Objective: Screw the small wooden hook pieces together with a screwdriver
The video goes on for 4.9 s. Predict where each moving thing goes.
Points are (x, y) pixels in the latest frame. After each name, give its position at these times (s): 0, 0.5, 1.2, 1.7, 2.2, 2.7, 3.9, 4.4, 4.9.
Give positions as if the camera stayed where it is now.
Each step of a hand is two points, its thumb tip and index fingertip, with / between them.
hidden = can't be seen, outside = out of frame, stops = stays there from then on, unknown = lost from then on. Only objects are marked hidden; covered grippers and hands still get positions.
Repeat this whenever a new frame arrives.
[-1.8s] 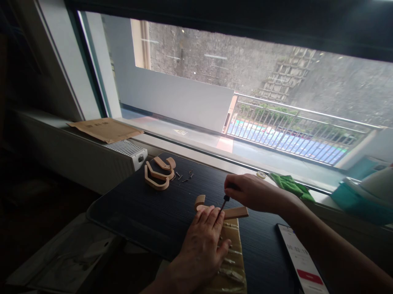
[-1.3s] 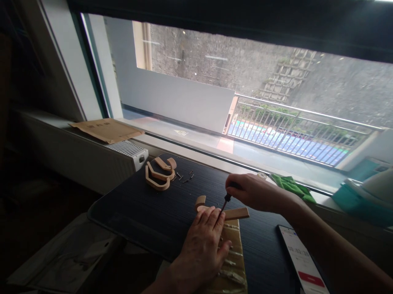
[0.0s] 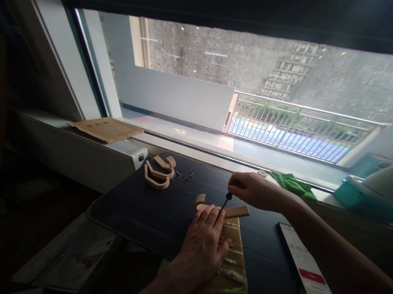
black-handled screwdriver: (228, 196) (228, 197) (228, 197) (228, 196) (227, 197) (226, 196) (252, 224) (252, 222) (258, 223)
left hand: (231, 240)/(227, 212) (229, 240)/(227, 212) (228, 241)/(226, 213) (227, 242)/(226, 212) (228, 242)/(227, 212) (227, 242)/(226, 213) (188, 219)/(186, 209) unknown
right hand: (230, 189)/(229, 193) (227, 189)/(229, 193) (228, 189)/(228, 191) (228, 187)/(228, 192) (227, 190)/(227, 193) (224, 190)/(228, 193) (254, 232)/(255, 222) (252, 227)/(254, 222) (257, 229)/(257, 223)

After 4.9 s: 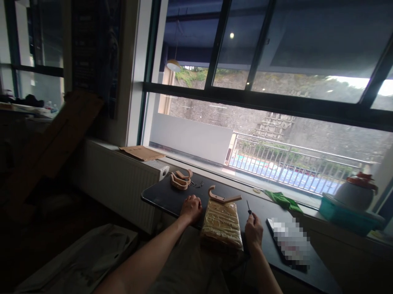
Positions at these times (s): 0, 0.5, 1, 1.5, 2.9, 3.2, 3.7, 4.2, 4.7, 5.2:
black-handled screwdriver: (250, 212) (247, 214) (251, 194) (230, 185) (223, 187) stops
right hand: (249, 214)/(250, 213) (244, 216)/(241, 216) (252, 197)/(253, 196) (232, 176)/(233, 182) (221, 181)/(224, 180) stops

